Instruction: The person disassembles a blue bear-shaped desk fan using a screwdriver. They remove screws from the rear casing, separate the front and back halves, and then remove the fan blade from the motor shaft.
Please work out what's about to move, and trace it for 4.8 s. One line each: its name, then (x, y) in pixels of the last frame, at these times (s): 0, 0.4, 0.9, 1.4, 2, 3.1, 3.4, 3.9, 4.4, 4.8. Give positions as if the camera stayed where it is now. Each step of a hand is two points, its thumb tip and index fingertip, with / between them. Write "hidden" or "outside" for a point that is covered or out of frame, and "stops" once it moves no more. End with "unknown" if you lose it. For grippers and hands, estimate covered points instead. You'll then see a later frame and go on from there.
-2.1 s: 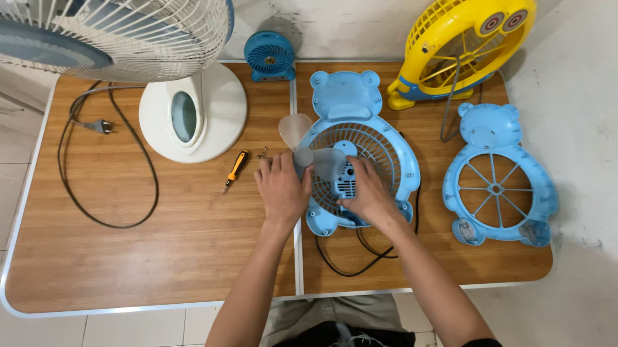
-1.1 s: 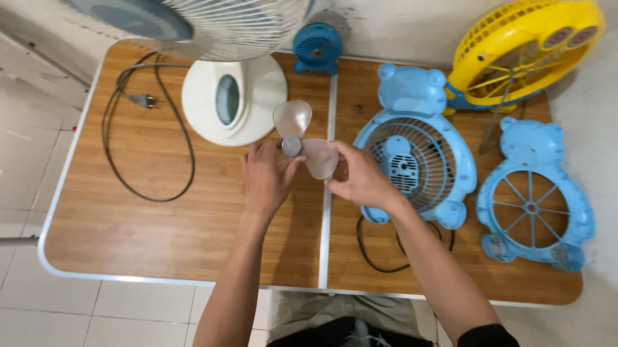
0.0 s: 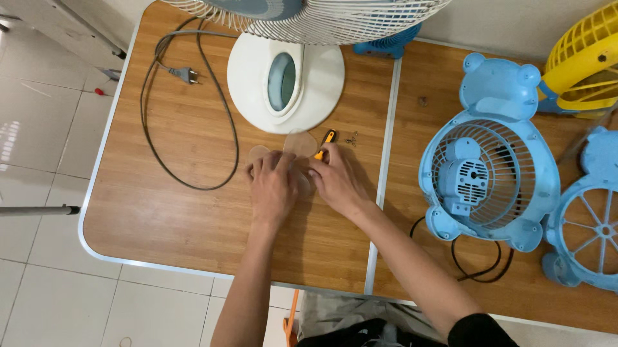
orange and black screwdriver: (324, 147) (326, 153) (336, 159) (336, 159) (336, 159) (334, 149) (344, 148) (420, 135) (483, 152) (484, 146)
blue bear-shaped fan rear casing with motor and cord: (489, 162) (489, 162) (489, 162) (477, 164) (464, 169) (452, 171) (451, 168) (448, 169) (438, 167) (444, 172)
left hand: (290, 172)/(292, 157) (300, 178)/(299, 157) (404, 183)/(411, 168) (455, 192)/(463, 167) (421, 199)/(436, 177) (335, 171)/(336, 148) (334, 171)/(336, 146) (408, 148)/(400, 113) (460, 155)/(471, 124) (469, 144)/(492, 126)
right hand: (311, 173)/(309, 166) (324, 177)/(323, 168) (435, 180)/(437, 169) (470, 214)/(489, 166) (456, 218)/(479, 170) (435, 192)/(443, 162) (461, 189)/(472, 160) (464, 190)/(470, 163) (441, 201)/(450, 167) (476, 155)/(471, 139)

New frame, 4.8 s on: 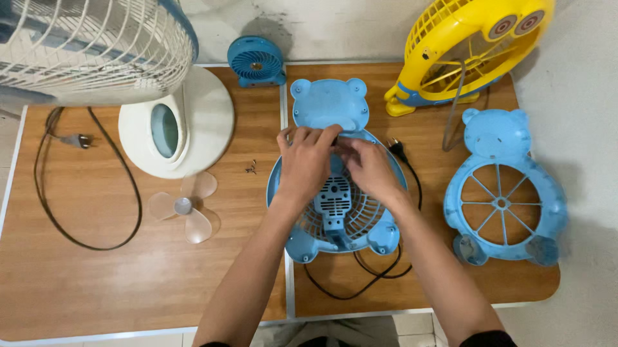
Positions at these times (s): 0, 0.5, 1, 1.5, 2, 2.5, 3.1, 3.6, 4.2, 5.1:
orange and black screwdriver: (321, 150) (328, 142) (331, 142) (334, 142) (333, 143) (339, 144) (336, 153) stops
left hand: (326, 148)/(337, 129) (325, 149)/(332, 131) (323, 148)/(337, 129) (328, 147)/(338, 135) (340, 150)/(333, 137) (333, 149)/(342, 133) (336, 154)/(340, 144) (340, 158)/(334, 145) (341, 160)/(330, 148) (337, 155)/(335, 145)
right hand: (343, 156)/(336, 142) (333, 154)/(328, 141) (334, 154)/(330, 143) (334, 155)/(329, 144) (334, 158)/(333, 145) (333, 156)/(331, 140) (333, 161)/(333, 149) (332, 163)/(332, 153) (330, 165)/(331, 154) (335, 162)/(333, 151)

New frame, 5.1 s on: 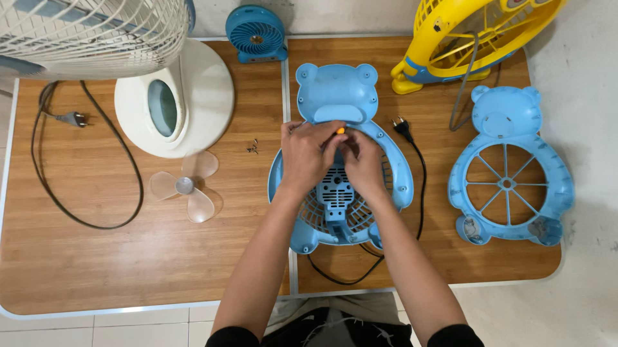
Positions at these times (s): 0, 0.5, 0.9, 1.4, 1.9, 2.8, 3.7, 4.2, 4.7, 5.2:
left hand: (344, 135)/(342, 125) (349, 139)/(335, 126) (345, 139)/(343, 130) (335, 135)/(343, 118) (346, 144)/(329, 133) (348, 144)/(329, 130) (343, 140)/(328, 129) (333, 140)/(340, 118) (334, 139)/(332, 118) (336, 140)/(335, 122)

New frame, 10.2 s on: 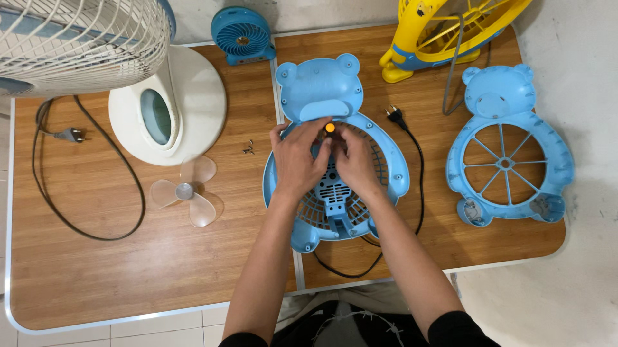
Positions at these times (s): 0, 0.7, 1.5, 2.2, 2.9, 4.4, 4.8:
orange and black screwdriver: (329, 130) (313, 127) (312, 169) (314, 168) (326, 166) (321, 162) (324, 166)
blue bear-shaped fan rear casing with motor and cord: (332, 161) (330, 163) (334, 154) (331, 145) stops
left hand: (328, 140)/(328, 118) (319, 138)/(308, 121) (318, 177)/(309, 157) (313, 177)/(315, 159) (327, 174)/(326, 156) (323, 166)/(324, 151) (318, 171)/(330, 156)
right hand: (335, 142)/(327, 127) (335, 178)/(334, 151) (326, 207)/(336, 150) (327, 201)/(332, 147) (329, 174)/(325, 156) (327, 168)/(322, 159) (322, 170)/(323, 157)

